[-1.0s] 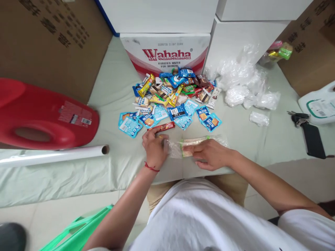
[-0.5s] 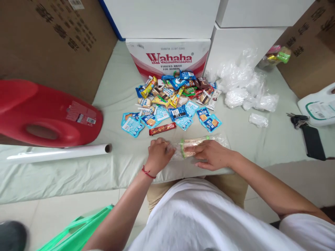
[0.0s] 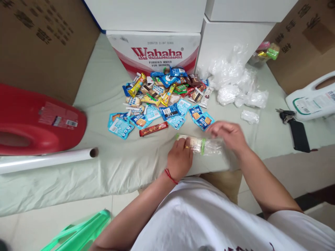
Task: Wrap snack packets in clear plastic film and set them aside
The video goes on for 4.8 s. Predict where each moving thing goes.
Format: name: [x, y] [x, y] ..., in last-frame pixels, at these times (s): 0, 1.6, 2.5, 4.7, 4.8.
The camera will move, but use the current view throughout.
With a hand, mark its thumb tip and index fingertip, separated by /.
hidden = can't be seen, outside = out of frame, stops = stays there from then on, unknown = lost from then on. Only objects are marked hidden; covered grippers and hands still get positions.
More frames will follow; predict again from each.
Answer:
green-edged cracker packet: [193, 145] [192, 143] [197, 135] [256, 56] [256, 56]
clear plastic film sheet: [208, 146] [193, 143] [199, 134] hidden hidden
left hand: [192, 147]/[191, 138] [174, 156]/[180, 144] [195, 132]/[197, 130] unknown
right hand: [211, 129]/[205, 131] [180, 162]/[184, 145] [218, 139]/[210, 135] [251, 122]/[250, 118] [247, 121]/[248, 120]

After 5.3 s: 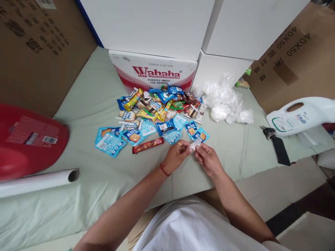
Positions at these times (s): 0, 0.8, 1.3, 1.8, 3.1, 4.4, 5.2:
clear plastic film sheet: [194, 146] [196, 139] [188, 144] [188, 143] [193, 145] [194, 147] [191, 141]
left hand: [194, 149]/[190, 147] [187, 148]/[186, 145] [189, 148]/[185, 148] [187, 145]/[184, 148] [183, 145]/[180, 146] [186, 150]/[182, 148] [181, 140]/[176, 142]
right hand: [196, 145]/[198, 151] [201, 147]/[200, 141] [190, 149]/[192, 149] [189, 151]/[190, 152] [202, 149]/[205, 150] [202, 151]/[206, 143] [206, 150]/[204, 150]

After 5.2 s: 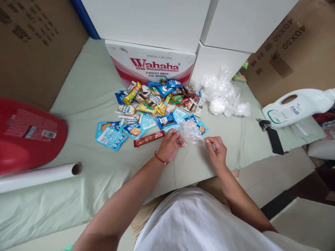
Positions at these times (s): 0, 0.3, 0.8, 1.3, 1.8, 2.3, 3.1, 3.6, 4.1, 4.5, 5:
clear plastic film sheet: [192, 134] [193, 134] [201, 135] [195, 139] [190, 142] [181, 163] [184, 161] [178, 164] [175, 165] [171, 158] [177, 161]
left hand: [182, 132]/[177, 135] [183, 133]/[179, 136] [181, 134]/[175, 136] [186, 139]/[180, 141] [190, 153]/[181, 149] [158, 202]/[152, 203] [183, 155]/[168, 151] [155, 155]/[156, 158] [150, 151]/[149, 154] [148, 160]/[145, 155] [163, 153]/[158, 142]
right hand: [207, 142]/[204, 142] [206, 139]/[209, 136] [224, 145]/[225, 149] [211, 150]/[213, 142] [199, 144]/[197, 145] [178, 139]/[180, 140] [161, 141]/[171, 143] [168, 146]/[179, 145] [169, 162]/[167, 160] [157, 201]/[149, 192] [199, 156]/[197, 162]

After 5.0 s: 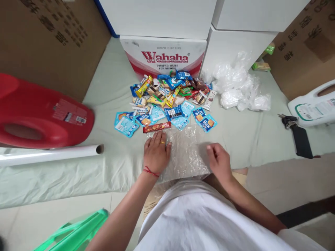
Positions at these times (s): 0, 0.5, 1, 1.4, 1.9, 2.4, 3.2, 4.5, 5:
pale pink snack packet: hidden hidden hidden hidden hidden hidden [175, 98] [175, 152] [175, 152]
left hand: [169, 143]/[165, 133] [170, 144]/[166, 133] [170, 144]/[167, 132] [170, 144]/[167, 132] [172, 142]/[170, 130] [170, 140]/[172, 130] [169, 140]/[172, 131] [166, 136]/[170, 128] [166, 136]/[171, 130]
right hand: [203, 149]/[201, 154] [209, 137]/[212, 140] [208, 148]/[207, 145] [207, 162]/[204, 152] [222, 133]/[221, 134] [180, 103]/[168, 99] [171, 101]/[179, 97] [179, 162]/[170, 142] [176, 162]/[173, 143]

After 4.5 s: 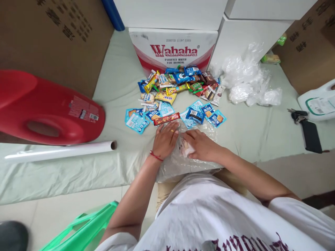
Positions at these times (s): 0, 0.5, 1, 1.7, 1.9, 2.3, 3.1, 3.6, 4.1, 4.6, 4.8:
clear plastic film sheet: [186, 155] [186, 155] [187, 151] [186, 152] [185, 149] [183, 142] [198, 139] [195, 139] [193, 142] [185, 146] [179, 146]
pale pink snack packet: [186, 147] [187, 147] [190, 147] [190, 147] [190, 147] [190, 147] [194, 146] [191, 147] [194, 146] [191, 145] [188, 145]
left hand: [177, 131]/[180, 124] [178, 131]/[180, 126] [169, 133]/[173, 127] [168, 182]/[172, 156] [164, 166]/[164, 164] [151, 140]/[149, 142] [192, 150]/[198, 144] [191, 152]/[199, 144] [193, 152]/[199, 144] [193, 152]/[195, 144] [191, 152]/[193, 149]
right hand: [190, 156]/[181, 137] [188, 156]/[184, 138] [223, 170]/[211, 166] [212, 155]/[208, 155] [209, 148]/[208, 149] [209, 142]/[211, 147] [220, 124]/[219, 125] [215, 130]/[210, 129] [188, 120]/[187, 120] [191, 129]/[189, 131] [193, 145]/[190, 147]

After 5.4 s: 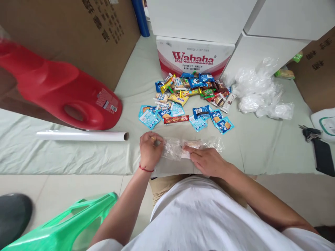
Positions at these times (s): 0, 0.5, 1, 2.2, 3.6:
clear plastic film sheet: [186, 148] [187, 149] [202, 147] [207, 156] [201, 148]
pale pink snack packet: [191, 148] [190, 149] [193, 150] [195, 147] [201, 148]
left hand: [162, 142]/[161, 140] [175, 147]/[170, 149] [190, 144]/[195, 141] [199, 152]/[201, 144] [201, 166]/[204, 141]
right hand: [194, 160]/[190, 161] [195, 160]/[189, 159] [197, 159]/[190, 159] [213, 158]/[215, 156] [210, 178]/[202, 175]

